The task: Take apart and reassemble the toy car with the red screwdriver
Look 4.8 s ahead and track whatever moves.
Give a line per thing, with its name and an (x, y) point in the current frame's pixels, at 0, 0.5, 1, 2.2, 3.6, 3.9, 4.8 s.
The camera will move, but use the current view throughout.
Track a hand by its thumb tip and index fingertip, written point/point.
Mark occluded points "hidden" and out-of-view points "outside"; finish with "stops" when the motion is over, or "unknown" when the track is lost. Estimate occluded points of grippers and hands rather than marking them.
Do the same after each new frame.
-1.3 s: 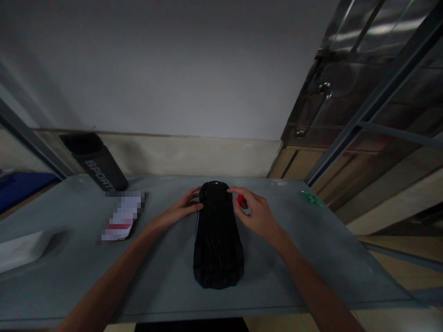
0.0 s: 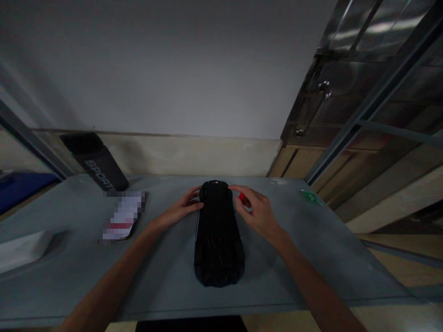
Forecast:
red screwdriver: (243, 198) (245, 198) (242, 197) (244, 198) (196, 197) hidden hidden
black toy car chassis: (219, 234) (219, 237) (219, 235) (219, 235) (220, 240) (220, 245) (219, 247)
right hand: (236, 199)/(227, 191) (237, 195)/(229, 188) (236, 198)/(225, 189) (237, 197)/(229, 193) (196, 201)/(195, 204) (191, 202)/(190, 202) (191, 204)/(190, 203)

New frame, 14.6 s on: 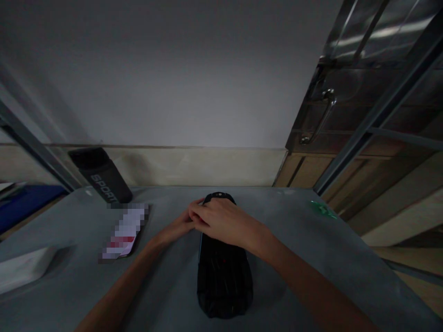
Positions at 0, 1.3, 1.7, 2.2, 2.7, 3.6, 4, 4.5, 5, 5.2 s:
red screwdriver: hidden hidden (213, 205) (255, 227) stops
right hand: (196, 220)/(193, 222) (198, 217)/(195, 215) (214, 194)/(217, 203) (249, 211)/(252, 221) (248, 213)/(249, 215) (248, 213)/(249, 215) (249, 214)/(249, 216) (249, 213)/(249, 216) (249, 213)/(248, 215) (249, 211)/(247, 211)

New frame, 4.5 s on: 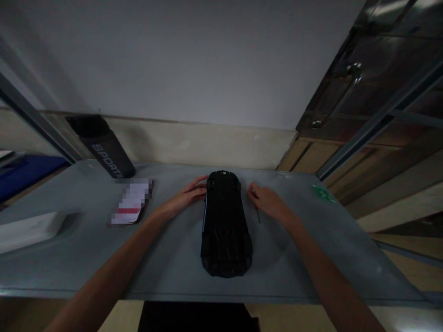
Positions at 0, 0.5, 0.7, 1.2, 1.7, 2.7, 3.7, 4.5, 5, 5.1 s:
black toy car chassis: (226, 224) (226, 224) (226, 224) (226, 222) (225, 226) (227, 228) (228, 230) (224, 240) stops
left hand: (207, 190)/(212, 177) (207, 190)/(212, 177) (207, 191)/(212, 176) (207, 191)/(212, 177) (206, 191)/(211, 177) (210, 204)/(214, 176) stops
right hand: (250, 193)/(250, 195) (250, 193)/(249, 195) (250, 191)/(248, 191) (235, 172)/(228, 172) (226, 168)/(221, 176) (232, 169)/(228, 171) (238, 171)/(234, 170) (206, 219)/(191, 187) (209, 217)/(196, 187) (209, 217)/(196, 186)

